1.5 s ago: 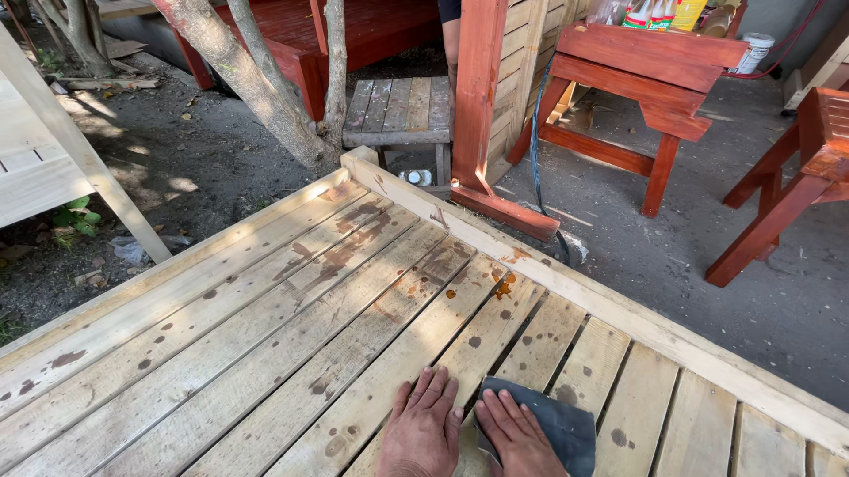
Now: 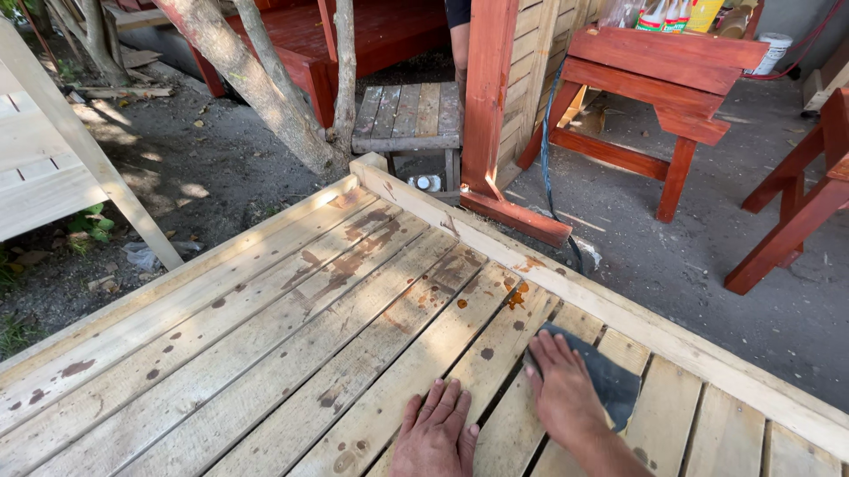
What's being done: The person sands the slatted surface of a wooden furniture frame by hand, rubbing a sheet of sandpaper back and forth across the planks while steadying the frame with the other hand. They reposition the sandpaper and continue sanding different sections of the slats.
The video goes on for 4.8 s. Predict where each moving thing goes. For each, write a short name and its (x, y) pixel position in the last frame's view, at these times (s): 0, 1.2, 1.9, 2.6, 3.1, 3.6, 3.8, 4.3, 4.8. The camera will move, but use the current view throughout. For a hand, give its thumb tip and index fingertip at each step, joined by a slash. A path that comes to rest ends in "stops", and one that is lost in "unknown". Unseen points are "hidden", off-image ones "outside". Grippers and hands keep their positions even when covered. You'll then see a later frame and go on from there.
dark gray sandpaper sheet: (589, 375) (588, 428) (622, 379) (622, 373) (601, 341) (612, 359) (587, 402) (586, 403) (581, 393)
left hand: (473, 424)/(464, 390) (468, 424)/(459, 387) (480, 423)/(469, 384) (493, 417)/(484, 372) (506, 419)/(489, 368) (535, 454)/(495, 360) (519, 441)/(485, 354) (512, 438)/(485, 369) (511, 410)/(457, 349)
right hand: (532, 372)/(538, 343) (528, 435)/(528, 395) (561, 372)/(561, 345) (558, 366)/(562, 338) (558, 341)/(564, 315) (554, 356)/(557, 325) (530, 421)/(525, 375) (531, 414)/(524, 376) (534, 423)/(527, 367)

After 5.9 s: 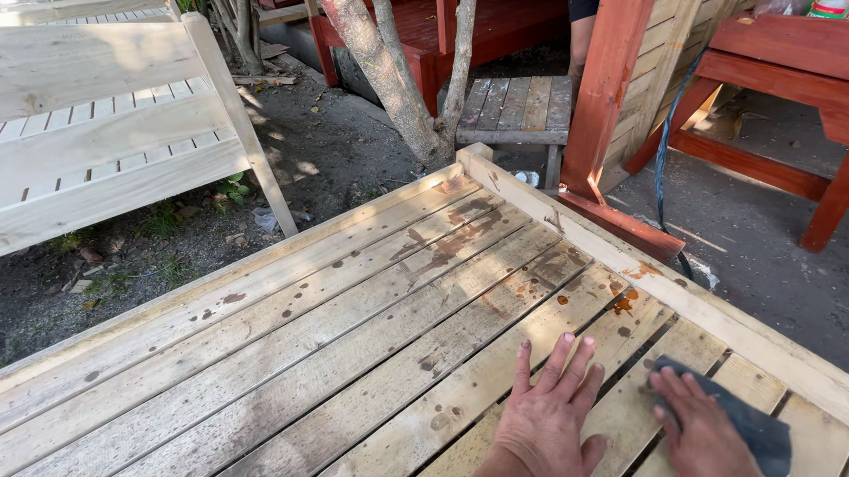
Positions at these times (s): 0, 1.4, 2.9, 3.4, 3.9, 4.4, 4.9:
dark gray sandpaper sheet: (723, 416) (694, 426) (686, 433) (649, 457) (618, 466) (604, 473) (547, 476)
left hand: (601, 446)/(591, 367) (561, 431)/(544, 378) (557, 431)/(540, 378) (546, 424)/(539, 377) (538, 410)/(534, 378) (530, 395)/(535, 379) (517, 384)/(529, 379)
right hand: (645, 401)/(642, 361) (621, 431)/(619, 381) (616, 432)/(616, 389) (596, 469)/(582, 426) (553, 465)/(541, 425) (525, 440)/(525, 440) (517, 426)/(523, 400)

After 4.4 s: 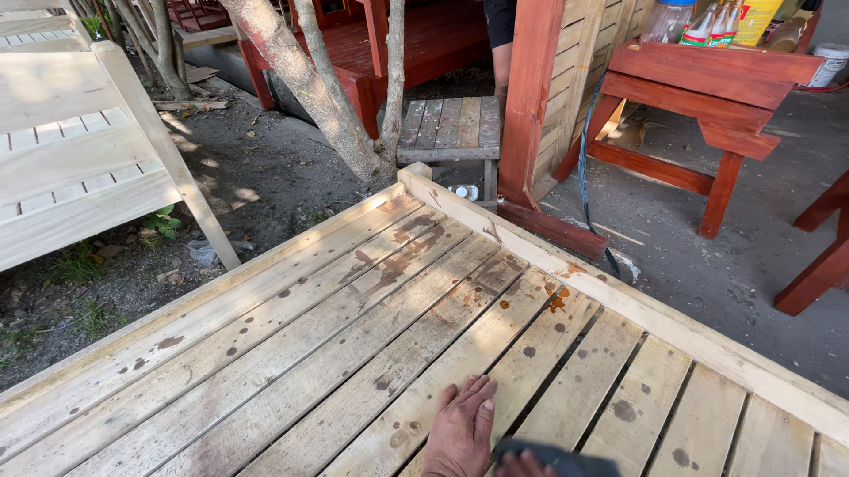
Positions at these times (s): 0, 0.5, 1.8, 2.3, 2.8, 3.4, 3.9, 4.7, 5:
dark gray sandpaper sheet: (560, 464) (510, 476) (690, 468) outside outside outside outside (704, 415) outside
left hand: (488, 400)/(492, 384) (475, 391)/(486, 384) (576, 461)/(548, 403) outside/(645, 448) outside/(630, 441) outside/(647, 436) outside/(616, 444) outside/(629, 451) (593, 467)/(595, 411)
right hand: (487, 445)/(485, 444) (478, 432)/(481, 406) (613, 461)/(603, 403) outside/(718, 441) outside/(724, 475) outside (751, 469)/(752, 437) (646, 402)/(648, 373) (765, 470)/(776, 438)

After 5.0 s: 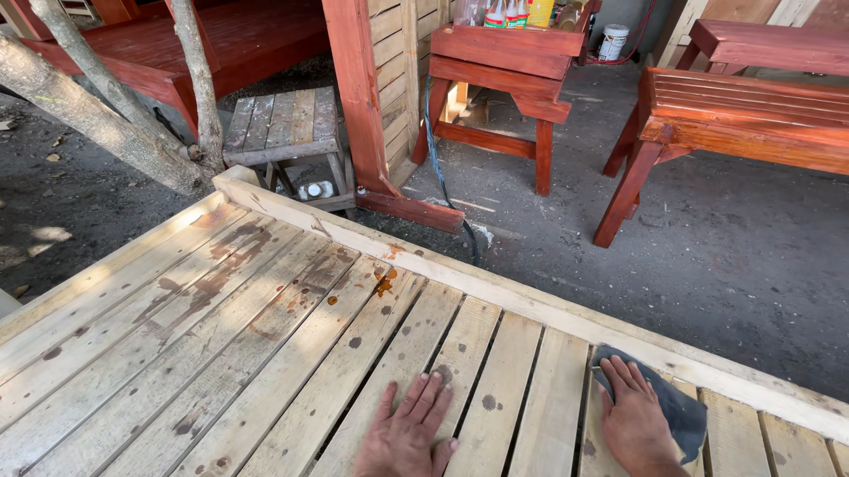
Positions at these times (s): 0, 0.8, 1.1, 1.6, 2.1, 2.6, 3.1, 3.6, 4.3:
dark gray sandpaper sheet: (651, 400) (505, 368) (453, 348) (438, 336) (420, 346) (406, 354) (402, 357) (424, 347) (415, 393)
left hand: (456, 433)/(447, 381) (298, 437)/(274, 391) (308, 440)/(284, 396) (310, 443)/(296, 399) (308, 435)/(296, 399) (302, 430)/(293, 399) (306, 432)/(297, 400) (327, 435)/(310, 392) (322, 420)/(304, 377)
right hand: (596, 385)/(601, 356) (461, 359)/(464, 333) (413, 365)/(406, 331) (395, 351)/(389, 322) (373, 373)/(370, 338) (365, 380)/(358, 346) (367, 390)/(358, 357) (388, 369)/(381, 341) (375, 435)/(364, 385)

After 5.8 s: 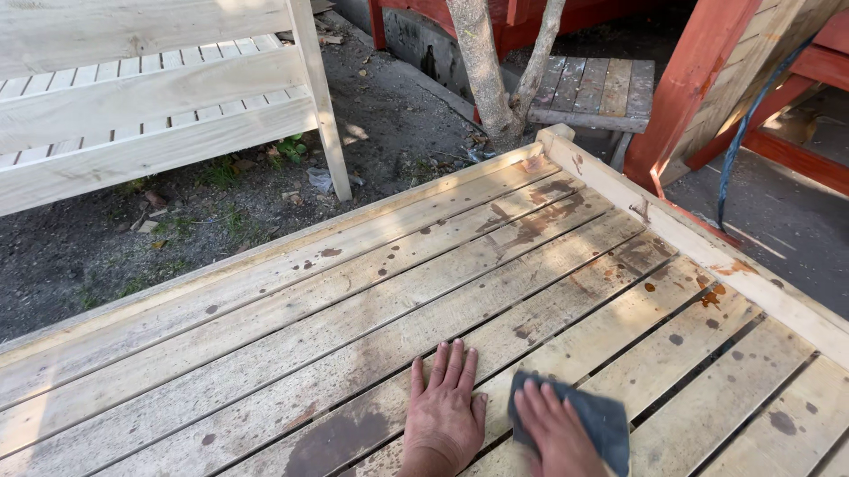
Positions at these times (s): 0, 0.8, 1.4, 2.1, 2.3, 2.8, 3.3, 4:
dark gray sandpaper sheet: (573, 421) (564, 415) (520, 396) (485, 382) (497, 454) (539, 390) (535, 400) (605, 345)
left hand: (484, 394)/(468, 348) (462, 403)/(442, 361) (412, 424)/(386, 381) (407, 417)/(372, 378) (407, 418)/(372, 377) (396, 415)/(370, 377) stops
right hand: (517, 434)/(512, 392) (519, 458)/(506, 407) (476, 434)/(464, 385) (453, 428)/(435, 383) (440, 469)/(429, 445) (508, 428)/(480, 386) (513, 435)/(482, 392) (546, 346)/(547, 317)

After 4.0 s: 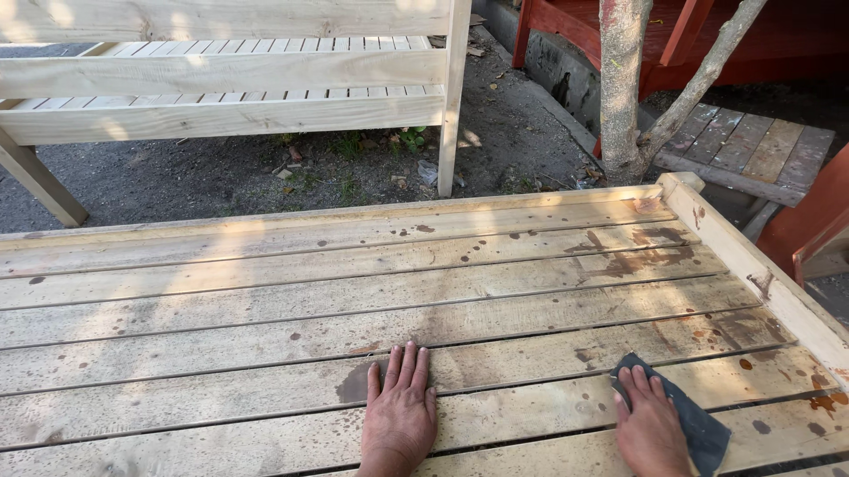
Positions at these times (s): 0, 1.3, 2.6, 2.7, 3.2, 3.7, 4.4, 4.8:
dark gray sandpaper sheet: (671, 413) (488, 426) (400, 461) (422, 454) (422, 469) (433, 474) (390, 472) (398, 476)
left hand: (431, 388)/(419, 348) (379, 384)/(386, 354) (391, 373)/(396, 350) (390, 373)/(396, 349) (392, 374)/(395, 348) (400, 378)/(395, 344) (406, 371)/(403, 340) (407, 375)/(402, 342)
right hand: (603, 391)/(613, 362) (439, 458)/(445, 404) outside/(317, 457) outside/(363, 446) outside/(368, 461) outside/(378, 470) outside outside

